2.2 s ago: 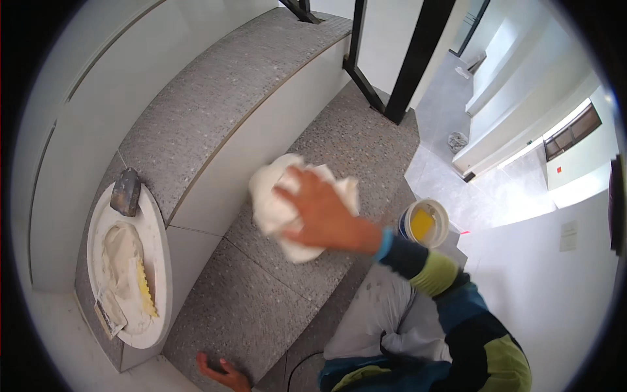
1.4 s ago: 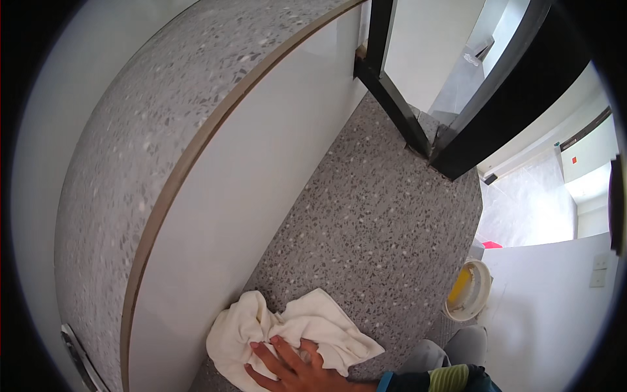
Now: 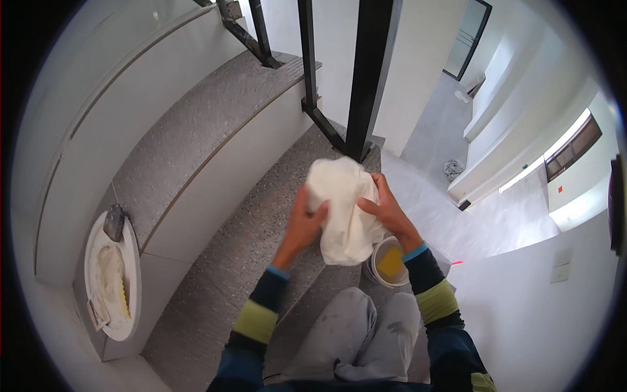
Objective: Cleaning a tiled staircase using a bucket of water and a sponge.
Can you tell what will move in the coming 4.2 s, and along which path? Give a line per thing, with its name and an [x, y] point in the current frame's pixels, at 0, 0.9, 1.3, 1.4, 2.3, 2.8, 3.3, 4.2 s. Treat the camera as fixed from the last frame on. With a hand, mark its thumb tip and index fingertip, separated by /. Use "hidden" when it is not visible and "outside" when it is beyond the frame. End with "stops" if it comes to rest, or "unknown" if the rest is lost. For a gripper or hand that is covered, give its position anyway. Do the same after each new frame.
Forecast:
white cloth rag: [343, 208] [349, 119] [346, 121] [348, 121] [371, 78] [365, 187] [368, 161] [246, 233]
left hand: [318, 201]/[309, 182] [366, 185]/[364, 177] [363, 185]/[362, 179] [365, 186]/[364, 179] [363, 181]/[361, 175] [360, 170]/[367, 155] [346, 174]/[360, 170] [207, 289]/[213, 262]
right hand: [349, 203]/[356, 178] [339, 121]/[337, 109] [341, 121]/[333, 112] [340, 115]/[337, 110] [374, 90]/[380, 85] [382, 181]/[388, 159] [263, 144]/[264, 139] [251, 263]/[230, 240]

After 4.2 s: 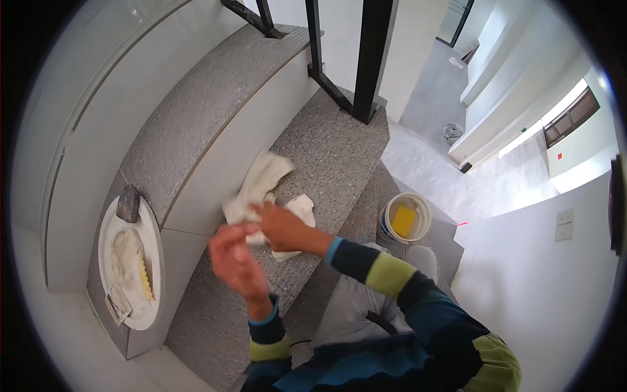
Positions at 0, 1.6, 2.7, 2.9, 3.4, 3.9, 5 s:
white cloth rag: [266, 196] [274, 286] [256, 295] [203, 347] [310, 336] [313, 310] [516, 280]
left hand: [244, 246]/[246, 219] [312, 272]/[303, 245] [251, 325]/[216, 307] [195, 356]/[175, 353] [303, 340]/[291, 327] [260, 371]/[248, 363] [280, 323]/[275, 313]
right hand: [273, 226]/[251, 205] [352, 312]/[341, 302] [409, 258]/[407, 254] [411, 255]/[409, 251] [344, 323]/[334, 285] [314, 308]/[303, 316] [514, 277]/[525, 258]

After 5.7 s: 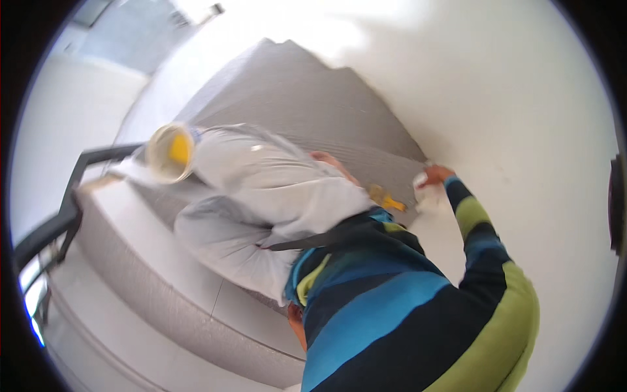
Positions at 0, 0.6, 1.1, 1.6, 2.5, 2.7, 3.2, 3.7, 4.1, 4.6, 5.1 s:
white cloth rag: [427, 193] hidden hidden hidden outside hidden hidden hidden hidden hidden hidden
left hand: [301, 302]/[292, 296] [317, 291]/[311, 289] [254, 344]/[245, 347] [260, 335]/[251, 347] outside outside unknown
right hand: [419, 187]/[425, 171] [341, 132]/[337, 126] [207, 135]/[199, 131] [177, 129]/[169, 132] unknown

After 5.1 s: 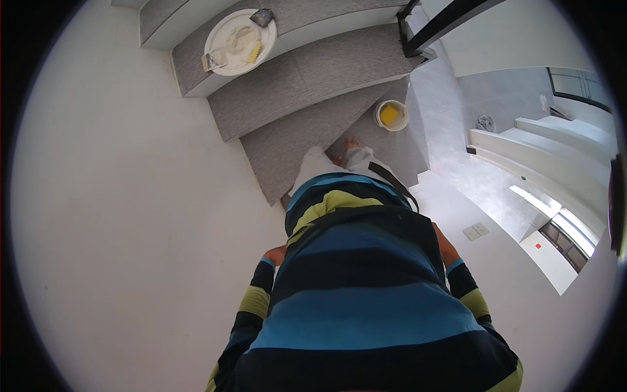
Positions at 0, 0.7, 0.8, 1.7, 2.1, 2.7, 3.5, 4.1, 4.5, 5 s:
left hand: [299, 253]/[300, 238] [268, 236]/[266, 223] [264, 234]/[262, 221] [275, 236]/[273, 223] [284, 231]/[283, 219] [290, 220]/[289, 209] [285, 226]/[287, 217] [308, 214]/[296, 205] [314, 202]/[302, 200] [287, 70]/[281, 66]
right hand: [417, 233]/[413, 228] [395, 233]/[392, 232] [389, 233]/[388, 232] [381, 247]/[377, 239] [388, 238]/[387, 231] [393, 238]/[392, 233] [408, 190]/[411, 191] [398, 116]/[405, 108] [403, 114]/[403, 107] [402, 134]/[400, 129]

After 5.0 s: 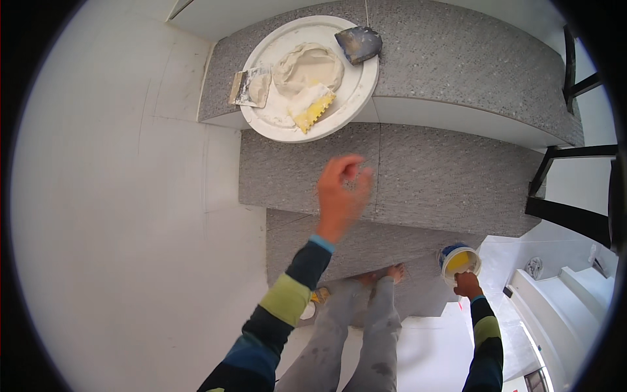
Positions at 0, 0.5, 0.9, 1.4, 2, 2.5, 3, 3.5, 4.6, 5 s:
white and blue plastic bucket: [458, 266] [464, 265] [462, 263] [462, 266] [471, 319] [520, 326] hidden hidden hidden hidden
yellow sponge: [458, 262] [463, 262] [460, 261] [462, 265] [478, 318] [543, 336] hidden hidden hidden hidden
dark gray scraper: [359, 44] [370, 32] [283, 28] [277, 31] [277, 31] [277, 31] [277, 31] [277, 31] [277, 31] hidden
white round lid with grout and tools: [310, 78] [310, 78] [310, 78] [308, 74] [300, 78] [288, 78] stops
left hand: [369, 167]/[363, 153] [371, 44]/[365, 11] [293, 27]/[254, 21] [270, 124]/[278, 122] [258, 123]/[261, 120] [231, 124]/[244, 124] [258, 198]/[259, 209] [257, 223]/[262, 215] unknown
right hand: [461, 286]/[462, 277] [460, 287]/[464, 279] [457, 288]/[461, 280] [459, 286]/[463, 278] [470, 328]/[473, 328] [523, 345]/[523, 349] unknown

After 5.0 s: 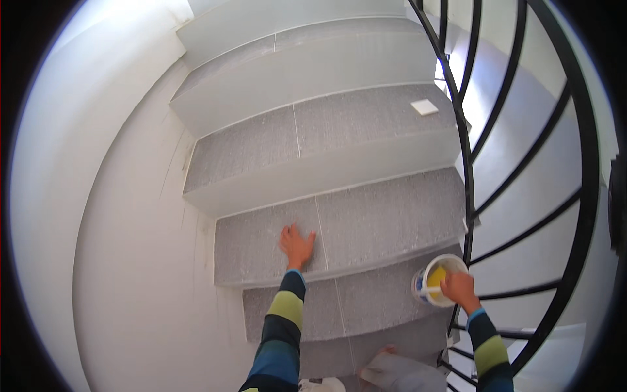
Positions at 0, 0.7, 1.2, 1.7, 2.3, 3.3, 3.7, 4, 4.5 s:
yellow sponge: [437, 281] [431, 299] hidden hidden [450, 296] [449, 298] [454, 304] [450, 298] [447, 303]
right hand: [442, 283]/[448, 282] [420, 303]/[440, 286] [419, 302]/[429, 300] [428, 297]/[436, 296] [442, 293]/[450, 291] [446, 295]/[450, 298] [450, 299]/[454, 305] [446, 296]/[452, 291] [443, 300]/[451, 301]

